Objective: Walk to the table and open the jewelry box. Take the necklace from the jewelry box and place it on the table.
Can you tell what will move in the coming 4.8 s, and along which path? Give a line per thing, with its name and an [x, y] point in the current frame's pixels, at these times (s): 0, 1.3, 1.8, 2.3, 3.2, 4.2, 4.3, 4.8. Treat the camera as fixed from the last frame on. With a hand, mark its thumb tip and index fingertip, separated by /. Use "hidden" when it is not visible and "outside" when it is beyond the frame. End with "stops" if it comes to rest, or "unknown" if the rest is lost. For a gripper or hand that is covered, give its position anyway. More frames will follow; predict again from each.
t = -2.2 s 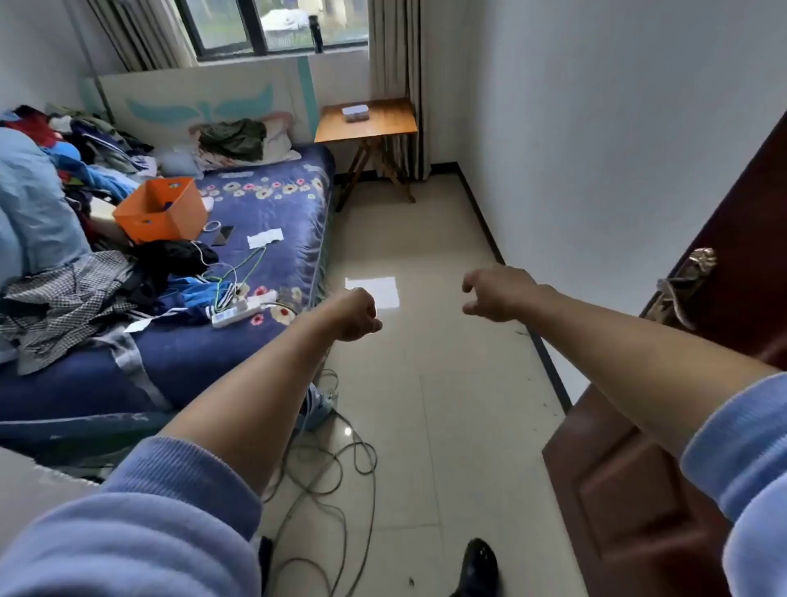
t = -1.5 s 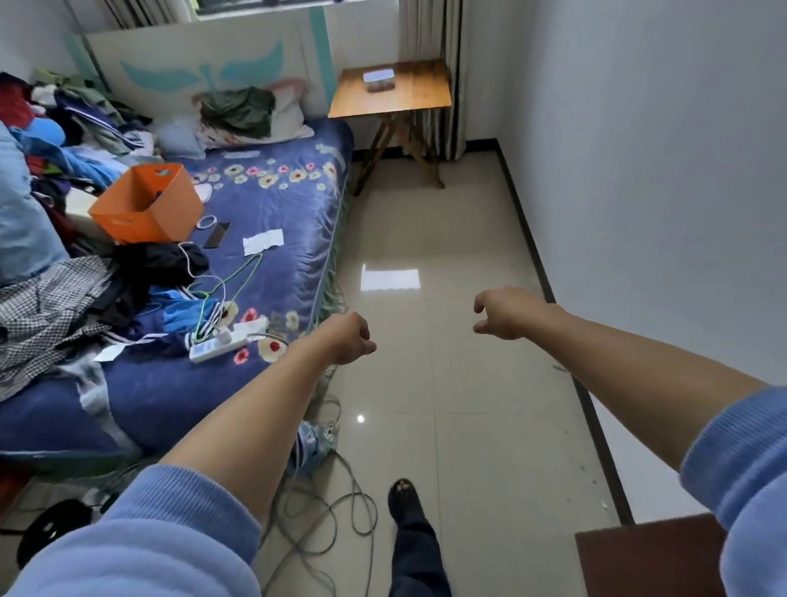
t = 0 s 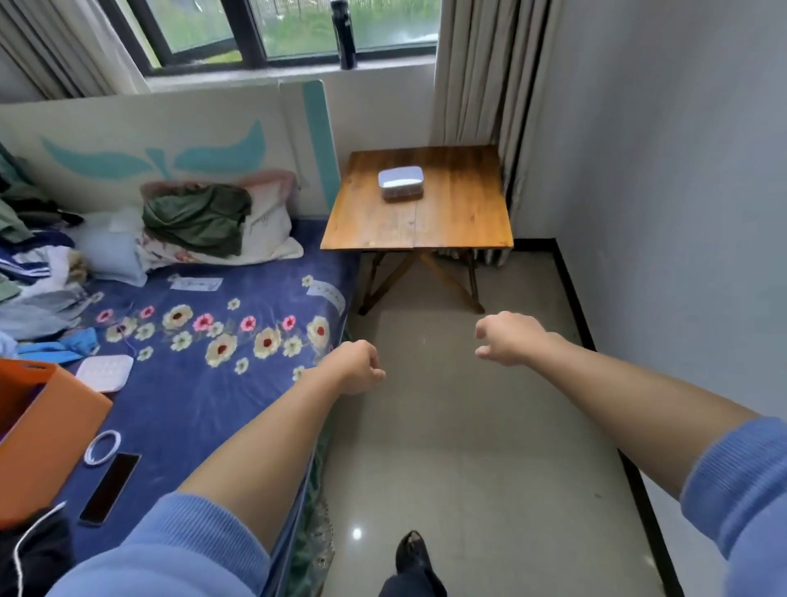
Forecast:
left hand: [382, 370]/[374, 371] [372, 176]/[369, 182] [381, 171]/[382, 169] [380, 175]/[384, 171] [378, 190]/[378, 194] [379, 184]/[376, 189] stops
right hand: [477, 349]/[479, 337] [414, 175]/[418, 176] [417, 167]/[423, 166] [414, 178]/[419, 177] [420, 165]/[421, 166] [399, 185]/[398, 190] [399, 185]/[398, 186] [399, 180]/[401, 178]

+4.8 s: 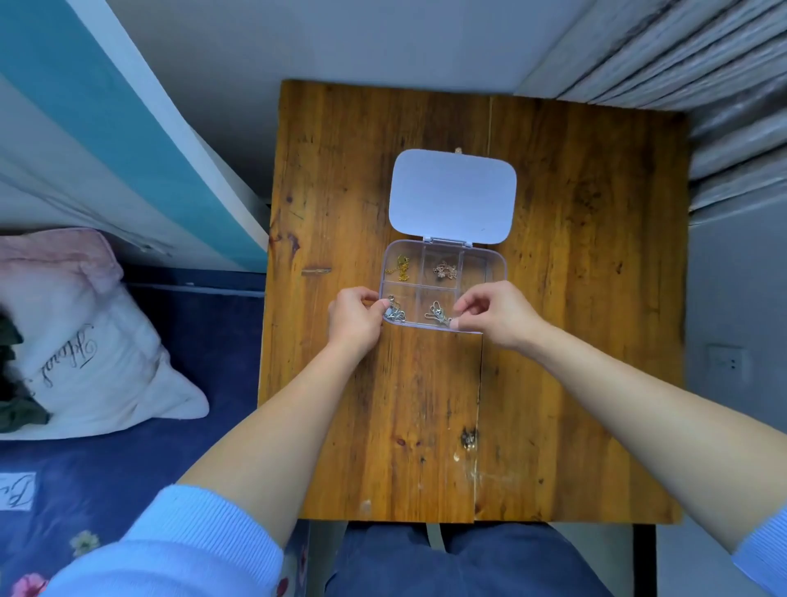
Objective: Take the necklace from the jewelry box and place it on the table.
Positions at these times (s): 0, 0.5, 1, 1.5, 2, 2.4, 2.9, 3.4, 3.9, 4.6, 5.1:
silver necklace with small white pendant: [438, 314] [490, 326] [513, 329] [449, 359] [340, 345] [309, 348] [334, 366] [322, 370] [317, 379] [320, 388] [320, 388]
left hand: [384, 298]/[379, 299] [469, 322]/[477, 300] [498, 327]/[487, 331] [466, 345]/[460, 352] [331, 348]/[335, 344] [284, 362]/[291, 356] [284, 339]/[289, 341] [314, 306]/[319, 305] [326, 295]/[322, 295] [389, 279]/[377, 293] [388, 278]/[377, 291]
right hand: [451, 327]/[455, 318] [524, 318]/[517, 316] [550, 337]/[543, 332] [505, 353]/[505, 348] [417, 378]/[411, 371] [320, 357]/[333, 338] [378, 392]/[384, 391] [317, 442]/[322, 443] [331, 432]/[339, 435] [475, 304]/[470, 301] [478, 305]/[477, 301]

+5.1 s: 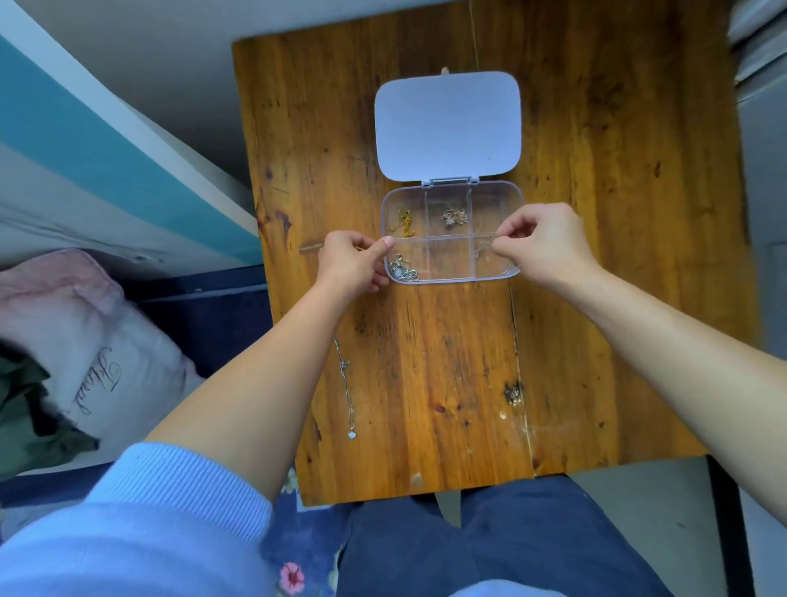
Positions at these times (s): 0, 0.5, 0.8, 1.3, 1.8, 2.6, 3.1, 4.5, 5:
silver necklace with small crystal pendant: [487, 246] [451, 339] [471, 370] [472, 376] [485, 383] [482, 372] [515, 393] [472, 354] [387, 363]
left hand: [391, 236]/[382, 253] [365, 291]/[358, 306] [398, 333]/[392, 336] [447, 372]/[435, 370] [450, 384]/[444, 386] [445, 370]/[447, 354] [500, 380]/[503, 369] [403, 339]/[414, 345] [365, 289]/[361, 287]
right hand: [497, 244]/[496, 239] [464, 354]/[466, 353] [514, 378]/[510, 366] [500, 373]/[505, 376] [519, 380]/[525, 388] [523, 391]/[518, 380] [529, 404]/[532, 398] [540, 378]/[539, 371] [414, 439]/[408, 441]

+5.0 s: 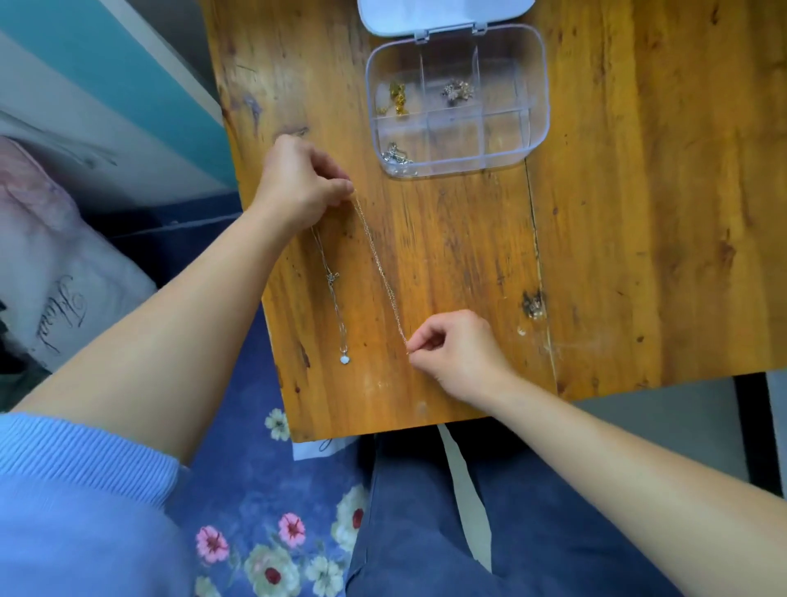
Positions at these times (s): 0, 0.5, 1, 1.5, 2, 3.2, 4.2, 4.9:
silver necklace with round white pendant: [396, 158] [396, 158] [396, 158] [392, 152] [446, 179] [496, 249] [470, 236] [470, 240]
left hand: [351, 179]/[347, 180] [360, 176]/[347, 172] [371, 64]/[359, 101] [374, 65]/[361, 93] [372, 67]/[358, 92] [464, 232]/[459, 230] [405, 174]/[417, 192] [423, 216]/[414, 195]
right hand: [415, 358]/[408, 357] [399, 335]/[406, 333] [386, 147]/[398, 145] [392, 143]/[399, 135] [459, 186]/[441, 168] [525, 271]/[525, 268] [542, 264]/[537, 260] [509, 311]/[511, 308]

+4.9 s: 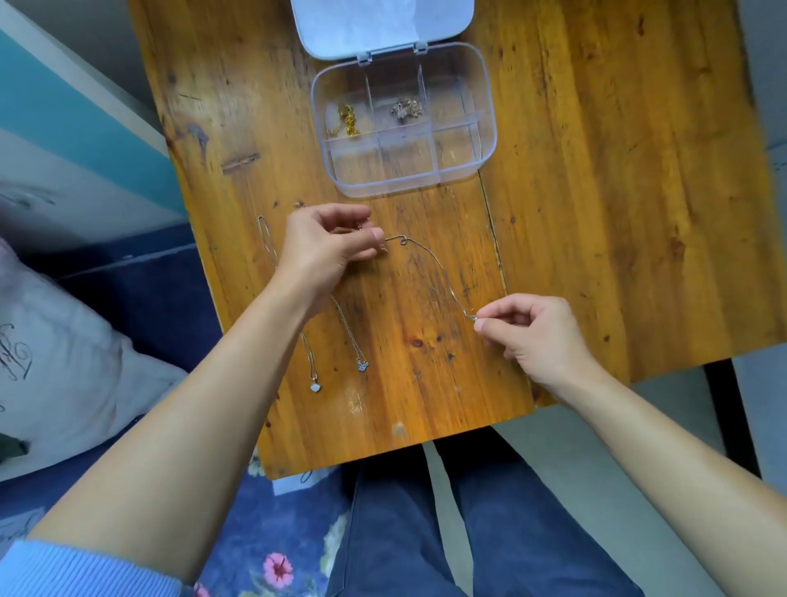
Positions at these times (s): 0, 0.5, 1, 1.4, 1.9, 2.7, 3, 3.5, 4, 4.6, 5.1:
silver necklace with round white pendant: [432, 255] [427, 282] [390, 291] [396, 308] stops
gold necklace with red pendant: [347, 119] [347, 119] [347, 119] [347, 119] [347, 119] [347, 124] [356, 108] [430, 197] [452, 242] [461, 261] [437, 293]
left hand: [381, 235]/[371, 214] [357, 236]/[367, 229] [356, 213]/[351, 216] [332, 199]/[324, 194] [328, 148]/[323, 156] [328, 148]/[325, 159] [328, 148]/[324, 160] [327, 142]/[322, 158] [420, 215]/[415, 229] [429, 194]/[432, 208] [399, 193]/[405, 204]
right hand: [476, 324]/[478, 320] [497, 321]/[493, 316] [422, 366]/[435, 370] [451, 300]/[462, 302] [362, 114]/[366, 110] [347, 83]/[350, 93] [406, 88]/[403, 97] [466, 254]/[468, 258] [482, 278]/[493, 271] [499, 328]/[509, 329] [468, 378]/[480, 376]

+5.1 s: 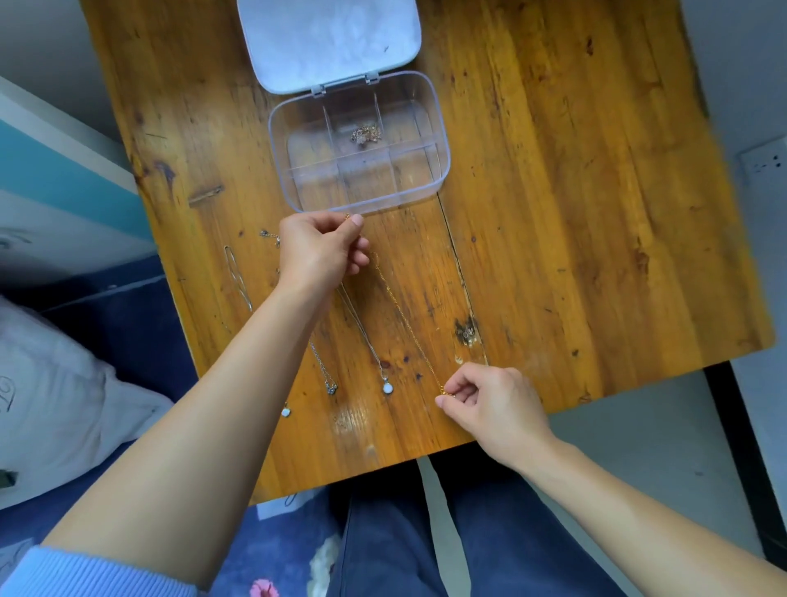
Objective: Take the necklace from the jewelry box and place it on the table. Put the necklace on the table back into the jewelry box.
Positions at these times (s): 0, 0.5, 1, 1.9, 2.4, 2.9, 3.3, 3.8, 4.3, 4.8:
gold necklace with red pendant: [402, 314] [413, 333] stops
rose gold necklace: [365, 134] [365, 134] [360, 136] [388, 147] [443, 214] [463, 276] [456, 298] [452, 314] [418, 258] [418, 258]
left hand: [357, 219]/[362, 230] [336, 223]/[341, 231] [286, 182]/[281, 194] [264, 176]/[270, 194] [416, 198]/[425, 219] [415, 191]/[425, 190] [416, 212]/[420, 220] [418, 214]/[407, 220] [278, 314]/[277, 322] [304, 316]/[302, 326]
right hand: [435, 398]/[447, 396] [432, 371]/[449, 366] [360, 129]/[349, 120] [441, 130]/[419, 123] [489, 277]/[481, 265] [510, 339]/[510, 329] [493, 382]/[497, 382] [481, 381]/[488, 373] [394, 311]/[407, 296] [391, 312]/[398, 322]

